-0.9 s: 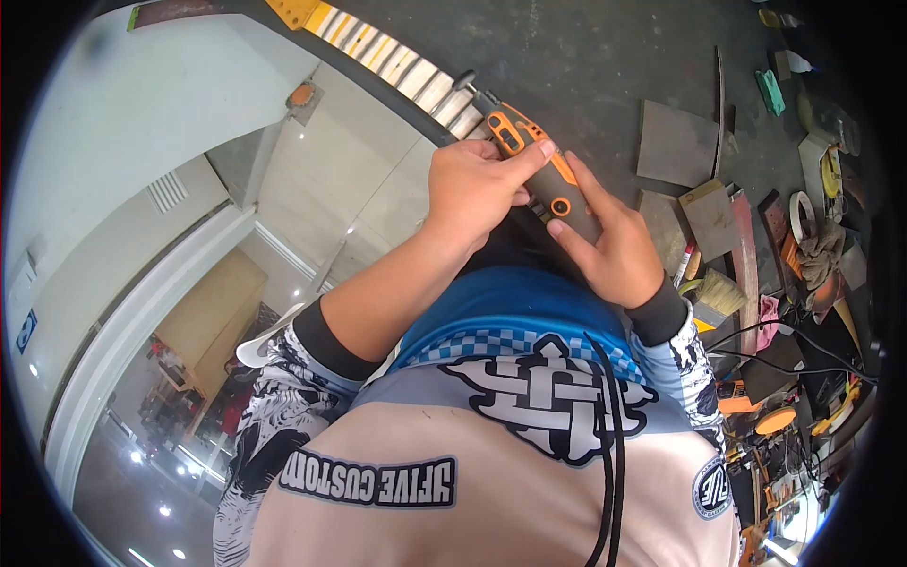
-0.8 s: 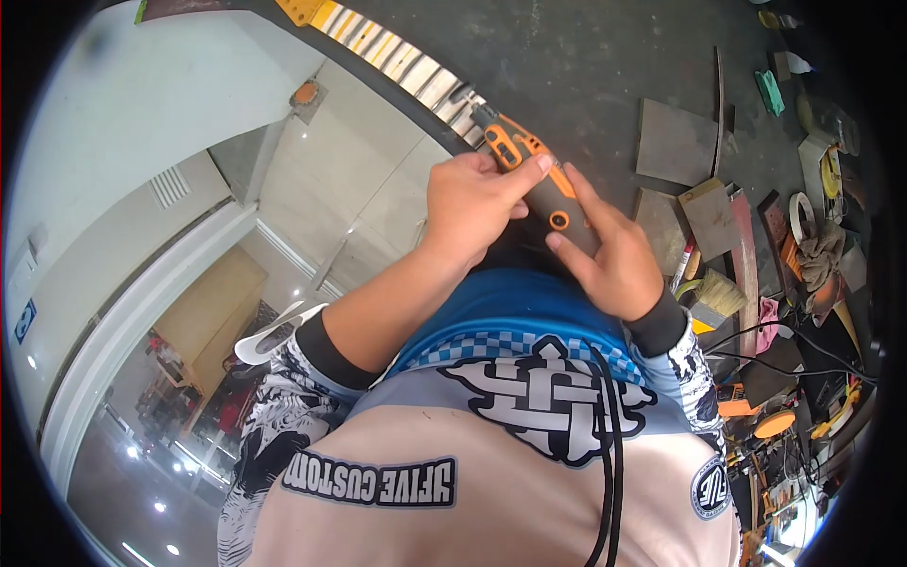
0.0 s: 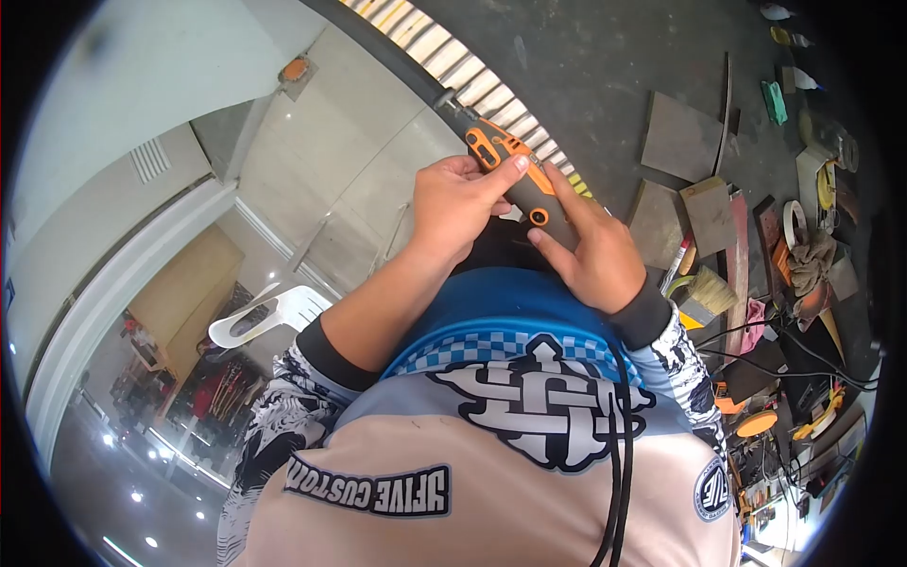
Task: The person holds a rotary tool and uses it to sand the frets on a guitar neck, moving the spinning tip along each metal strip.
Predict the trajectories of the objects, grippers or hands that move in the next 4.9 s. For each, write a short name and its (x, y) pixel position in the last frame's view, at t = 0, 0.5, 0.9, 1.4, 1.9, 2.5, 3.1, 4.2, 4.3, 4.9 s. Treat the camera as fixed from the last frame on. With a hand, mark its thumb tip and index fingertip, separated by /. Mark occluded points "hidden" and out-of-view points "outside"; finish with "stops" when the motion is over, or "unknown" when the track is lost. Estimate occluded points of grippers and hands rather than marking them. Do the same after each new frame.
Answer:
gray and orange rotary tool: (517, 176) (521, 173) (538, 161) (568, 145) (530, 201) (529, 196) (538, 189) (543, 216) (542, 215) (549, 204)
left hand: (521, 156)/(507, 169) (525, 154)/(510, 169) (545, 139)/(527, 155) (580, 123)/(557, 139) (535, 183)/(521, 192) (536, 176)/(518, 189) (545, 168)/(525, 181) (550, 198)/(536, 206) (547, 198)/(531, 206) (554, 187)/(536, 197)
right hand: (539, 238)/(550, 161) (543, 235)/(553, 160) (557, 221)/(571, 147) (579, 209)/(600, 134) (547, 260)/(561, 187) (548, 254)/(560, 181) (555, 248)/(569, 177) (562, 274)/(575, 204) (560, 272)/(572, 202) (564, 263)/(577, 194)

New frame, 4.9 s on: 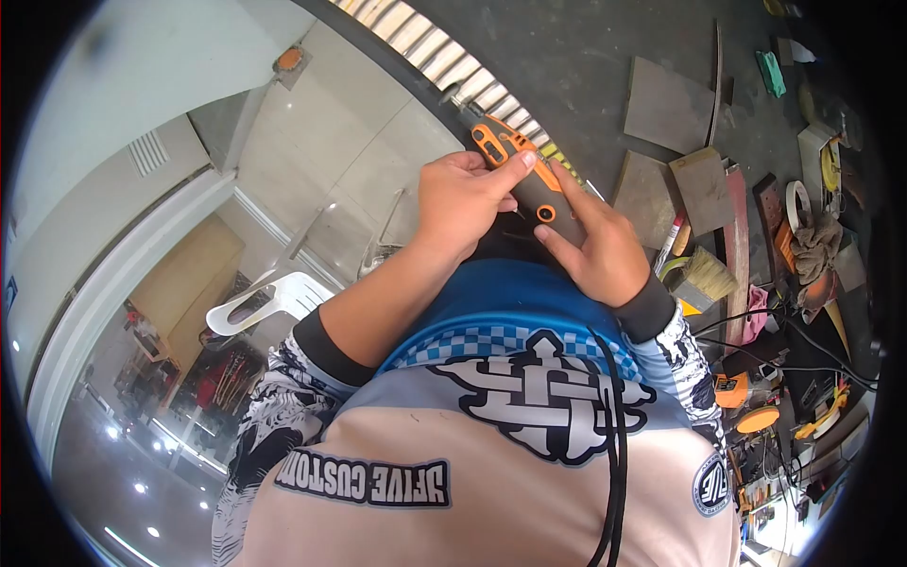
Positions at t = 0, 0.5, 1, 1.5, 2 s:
gray and orange rotary tool: (524, 172) (548, 159) (554, 172) (523, 204) (523, 193)
left hand: (528, 153)/(513, 166) (555, 137)/(536, 151) (564, 149)/(543, 162) (527, 186)/(515, 194) (528, 175)/(516, 185)
right hand: (542, 234)/(554, 160) (562, 222)/(580, 149) (570, 236)/(591, 158) (530, 243)/(535, 165) (532, 232)/(534, 157)

